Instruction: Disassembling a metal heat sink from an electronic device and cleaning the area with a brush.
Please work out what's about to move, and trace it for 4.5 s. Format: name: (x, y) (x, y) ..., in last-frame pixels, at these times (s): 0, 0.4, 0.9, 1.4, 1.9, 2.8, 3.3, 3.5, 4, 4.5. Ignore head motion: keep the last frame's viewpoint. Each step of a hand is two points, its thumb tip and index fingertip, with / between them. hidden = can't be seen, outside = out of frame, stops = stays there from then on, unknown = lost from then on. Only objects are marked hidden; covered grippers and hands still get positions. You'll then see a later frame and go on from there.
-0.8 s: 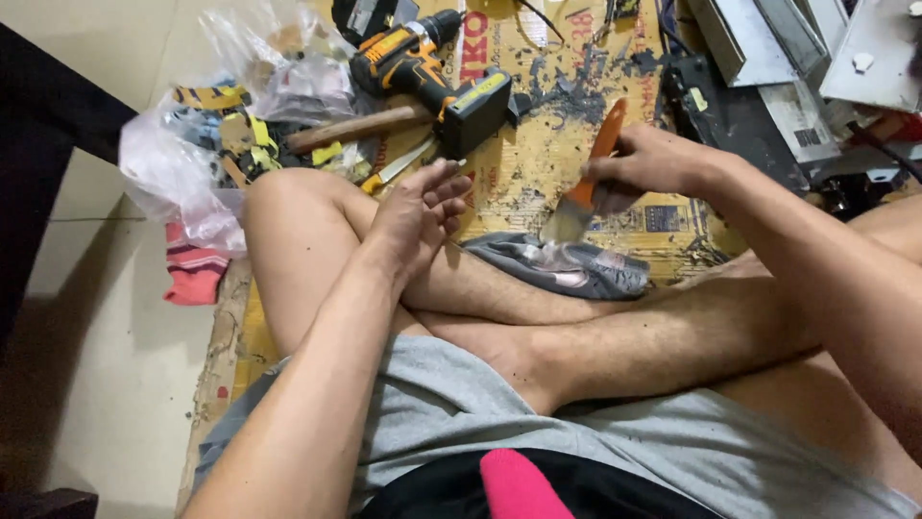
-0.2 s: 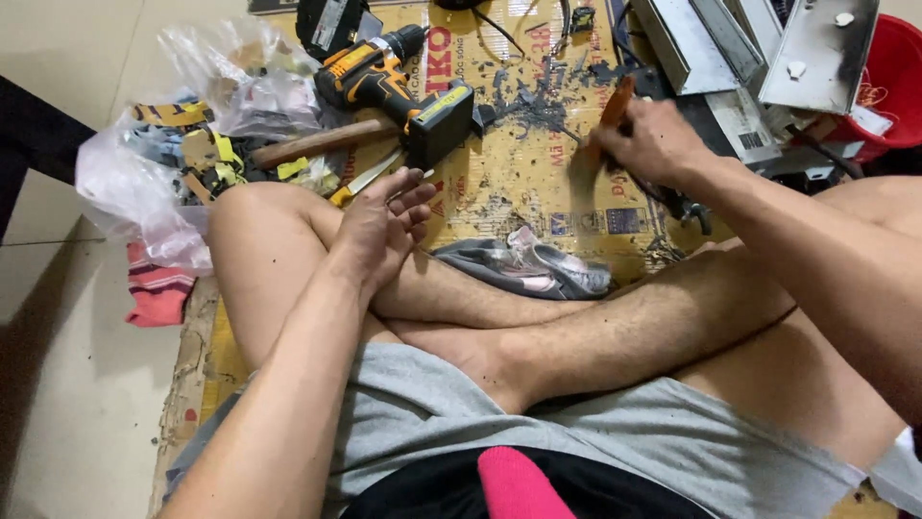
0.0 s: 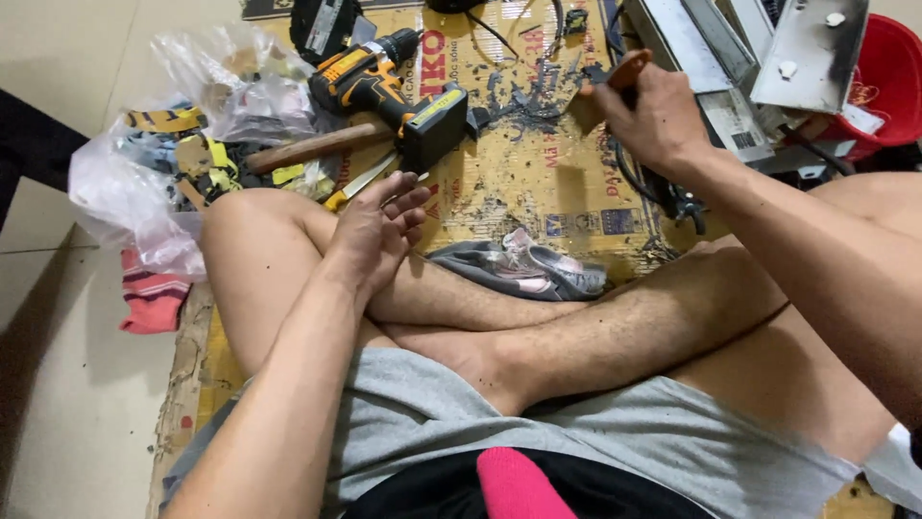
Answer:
orange-handled paintbrush: (611, 84) (588, 180) (532, 179) (503, 146) (540, 135) (603, 111) stops
green circuit board with metal heat sink: hidden hidden hidden hidden hidden hidden hidden hidden (569, 129) (542, 198)
left hand: (398, 174)/(411, 179) (402, 175)/(412, 179) (405, 172)/(416, 176) (404, 173)/(415, 179) (407, 170)/(421, 178) (419, 169)/(427, 175) (501, 238)/(484, 239) (501, 243)/(489, 245) (465, 231)/(459, 234) (380, 191)/(369, 211)
right hand: (590, 87)/(599, 93) (579, 180)/(590, 186) (533, 163)/(532, 170) (496, 129)/(502, 144) (545, 107)/(549, 120) (706, 53)/(685, 87) unknown

